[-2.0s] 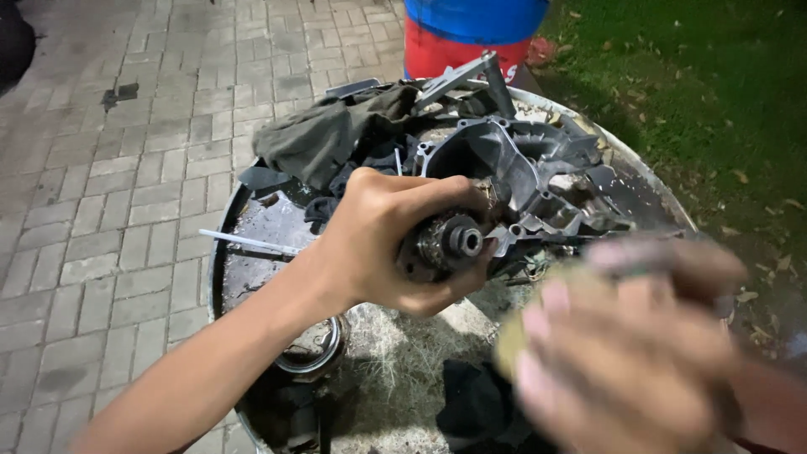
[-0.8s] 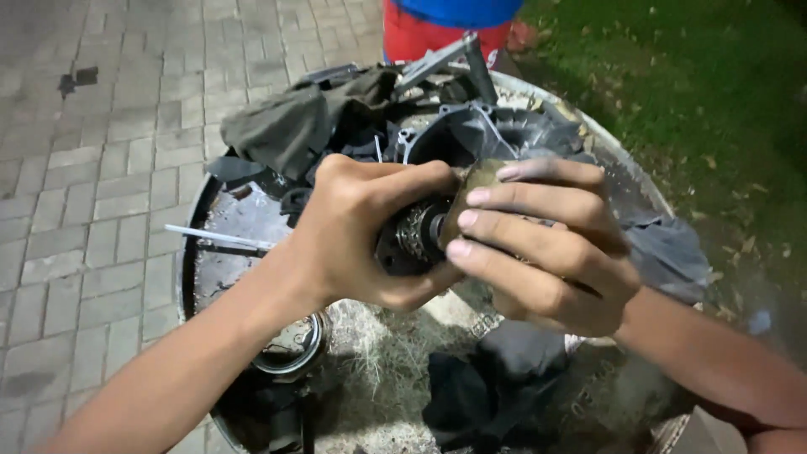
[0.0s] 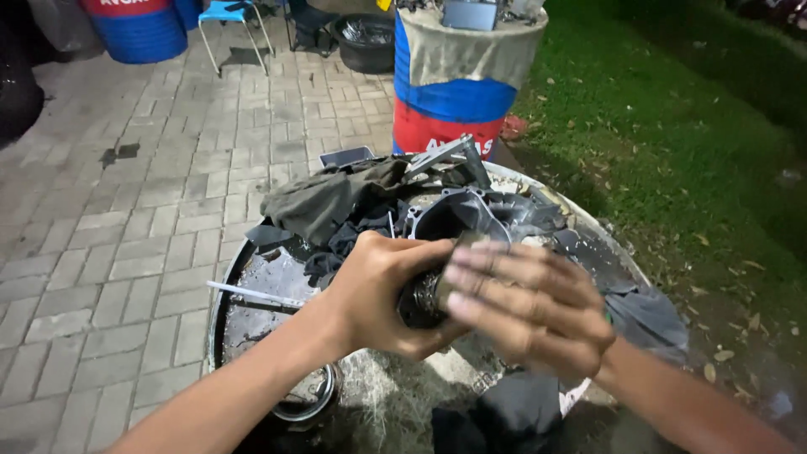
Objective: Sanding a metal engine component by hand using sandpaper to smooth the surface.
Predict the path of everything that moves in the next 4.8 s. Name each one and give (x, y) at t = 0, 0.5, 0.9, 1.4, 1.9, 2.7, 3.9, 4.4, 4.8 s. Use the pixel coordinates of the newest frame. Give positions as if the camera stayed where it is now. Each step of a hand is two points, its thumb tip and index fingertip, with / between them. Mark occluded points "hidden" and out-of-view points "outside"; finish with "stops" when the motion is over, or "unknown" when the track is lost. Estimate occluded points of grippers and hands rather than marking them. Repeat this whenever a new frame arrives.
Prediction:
dark metal flanged engine shaft: (425, 298) (419, 287) (417, 286) (422, 284) stops
piece of tan sandpaper: (456, 271) (448, 279) (444, 295) (460, 271) (451, 276) (457, 276) (457, 265) (465, 255) (450, 276)
left hand: (465, 316)/(463, 281) (447, 301)/(459, 267) (440, 309)/(459, 259) (446, 311)/(459, 255) (446, 303)/(452, 262) (446, 308)/(454, 260) (442, 303)/(450, 255) (460, 304)/(451, 255) (443, 306)/(452, 256)
right hand: (465, 323)/(454, 303) (459, 329)/(448, 316) (444, 348)/(441, 342) (451, 335)/(443, 323) (466, 326)/(448, 316) (462, 333)/(446, 322) (452, 302)/(452, 308) (475, 296)/(457, 290) (448, 325)/(448, 320)

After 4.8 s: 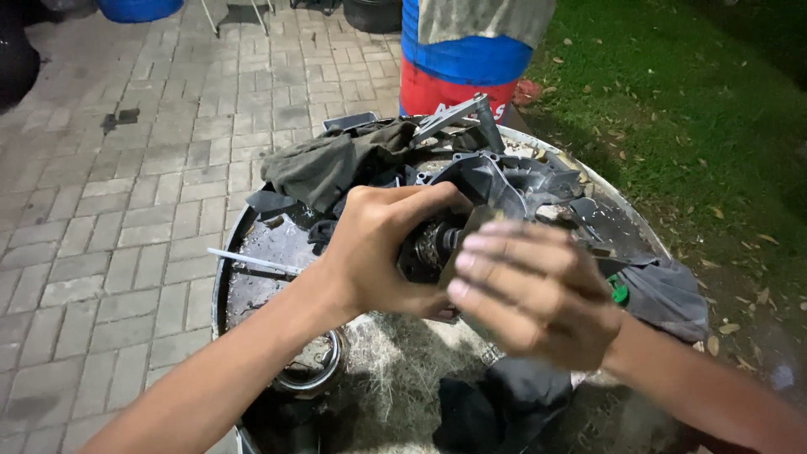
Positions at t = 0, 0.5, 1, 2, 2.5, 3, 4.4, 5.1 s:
piece of tan sandpaper: (464, 243) (462, 243) (454, 262) (470, 229) (478, 214) (478, 213) (437, 281) (471, 226)
left hand: (455, 276)/(467, 222) (454, 273)/(466, 223) (458, 277)/(475, 223) (467, 268)/(463, 208) (468, 268)/(455, 224) (470, 267)/(457, 225) (444, 276)/(464, 231) (464, 270)/(456, 224)
right hand: (461, 296)/(461, 291) (460, 296)/(459, 288) (451, 312)/(454, 304) (469, 276)/(468, 255) (478, 260)/(472, 253) (484, 269)/(472, 251) (444, 309)/(448, 303) (468, 280)/(470, 271)

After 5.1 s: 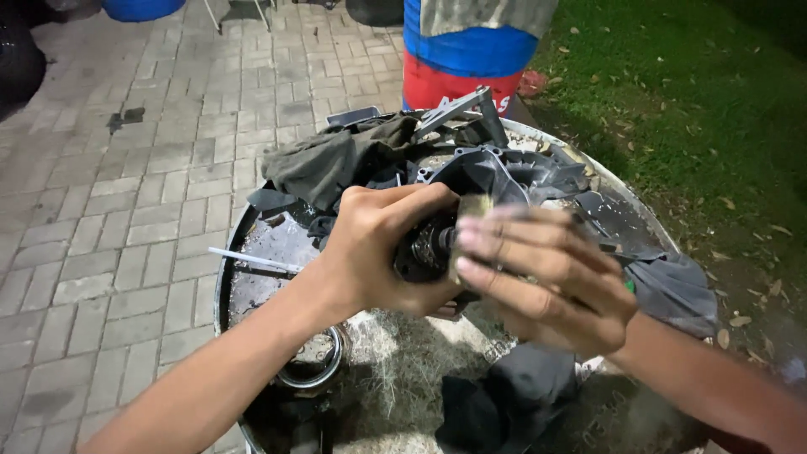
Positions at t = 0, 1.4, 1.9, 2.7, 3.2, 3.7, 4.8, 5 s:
piece of tan sandpaper: (469, 224) (466, 258) (466, 267) (463, 278) (470, 263) (470, 264) (466, 276) (462, 288)
left hand: (463, 269)/(454, 222) (470, 269)/(455, 227) (466, 269)/(460, 223) (454, 282)/(470, 213) (474, 272)/(461, 229) (472, 271)/(464, 223) (464, 266)/(465, 215) (463, 273)/(467, 212)
right hand: (467, 280)/(468, 271) (475, 259)/(470, 245) (461, 269)/(470, 254) (460, 285)/(464, 264) (475, 258)/(476, 251) (479, 258)/(472, 251) (468, 272)/(470, 258) (454, 281)/(462, 269)

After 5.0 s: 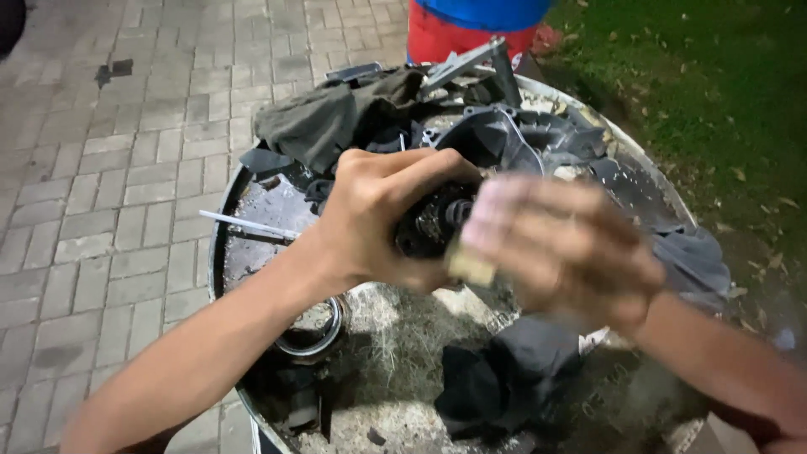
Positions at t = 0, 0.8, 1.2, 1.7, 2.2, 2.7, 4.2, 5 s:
dark metal flanged engine shaft: (434, 221) (429, 237) (434, 229) (434, 227) (431, 232) (437, 233) (438, 235) (423, 213)
piece of tan sandpaper: (469, 260) (463, 278) (473, 248) (472, 254) (464, 270) (464, 289) (473, 259) (512, 245)
left hand: (471, 244)/(479, 176) (457, 262)/(479, 197) (476, 250)/(477, 186) (470, 252)/(481, 182) (475, 261)/(476, 186) (458, 251)/(480, 188) (474, 253)/(478, 187) (461, 237)/(463, 169)
right hand: (460, 252)/(470, 240) (451, 272)/(467, 261) (506, 238)/(478, 225) (479, 247)/(480, 236) (449, 262)/(470, 247) (480, 273)/(470, 272) (496, 252)/(478, 248) (515, 231)/(526, 241)

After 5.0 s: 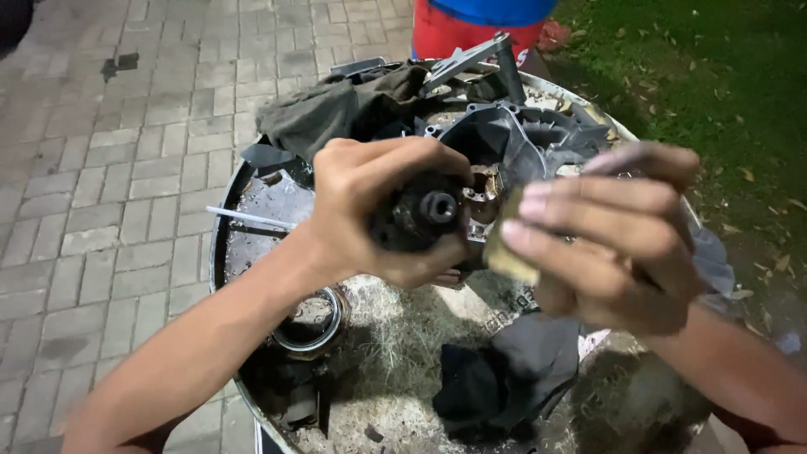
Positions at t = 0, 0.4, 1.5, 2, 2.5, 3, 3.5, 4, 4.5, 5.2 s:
dark metal flanged engine shaft: (420, 212) (410, 208) (431, 200) (424, 154) (427, 167) (422, 161) (423, 167) (423, 167) (424, 164) (425, 161)
piece of tan sandpaper: (509, 246) (501, 207) (502, 185) (497, 171) (498, 150) (494, 151) (483, 166) (480, 173) (484, 168) (485, 156)
left hand: (457, 237)/(460, 168) (431, 246)/(458, 181) (486, 260)/(484, 166) (455, 174)/(453, 122) (456, 190)/(451, 135) (444, 188)/(438, 123) (435, 199)/(433, 132) (433, 196)/(433, 130) (433, 187)/(422, 114) (438, 187)/(396, 106)
right hand: (513, 231)/(523, 242) (506, 213)/(524, 218) (509, 203)/(509, 197) (507, 187)/(506, 174) (479, 200)/(478, 196) (477, 214)/(467, 202) (459, 230)/(444, 226) (463, 238)/(438, 232) (470, 232)/(444, 224) (468, 221)/(458, 212)

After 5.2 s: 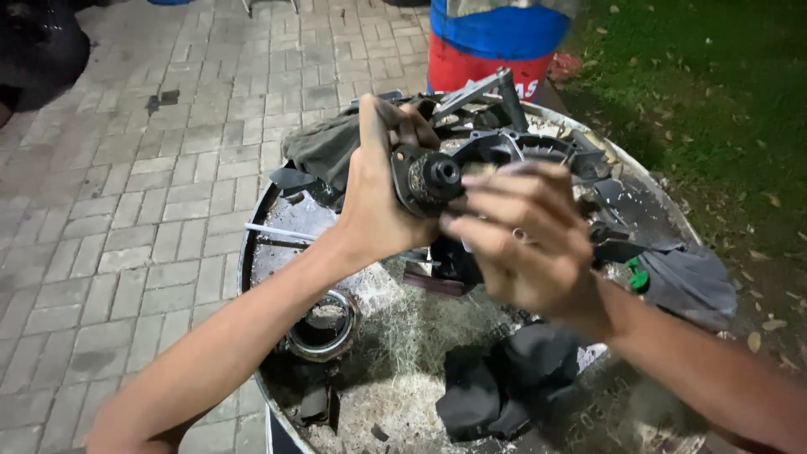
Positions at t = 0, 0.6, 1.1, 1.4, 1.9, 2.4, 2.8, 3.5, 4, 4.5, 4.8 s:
piece of tan sandpaper: (478, 174) (477, 170) (482, 160) (481, 168) (483, 164) (478, 167) (492, 167) (472, 181) hidden hidden hidden
left hand: (440, 203)/(402, 133) (440, 198)/(438, 152) (449, 190)/(411, 132) (448, 200)/(425, 140) (443, 196)/(419, 123) (445, 196)/(421, 140) (448, 205)/(427, 143) (443, 205)/(441, 167) (441, 213)/(448, 166) (441, 208)/(446, 163) (441, 199)/(419, 129)
right hand: (465, 231)/(456, 223) (462, 212)/(455, 212) (466, 198)/(464, 200) (461, 222)/(456, 219) (462, 210)/(464, 210) (462, 210)/(465, 210) (466, 221)/(455, 221) (462, 226)/(446, 230) (462, 229)/(445, 234) (469, 230)/(447, 230) (466, 218)/(458, 220)

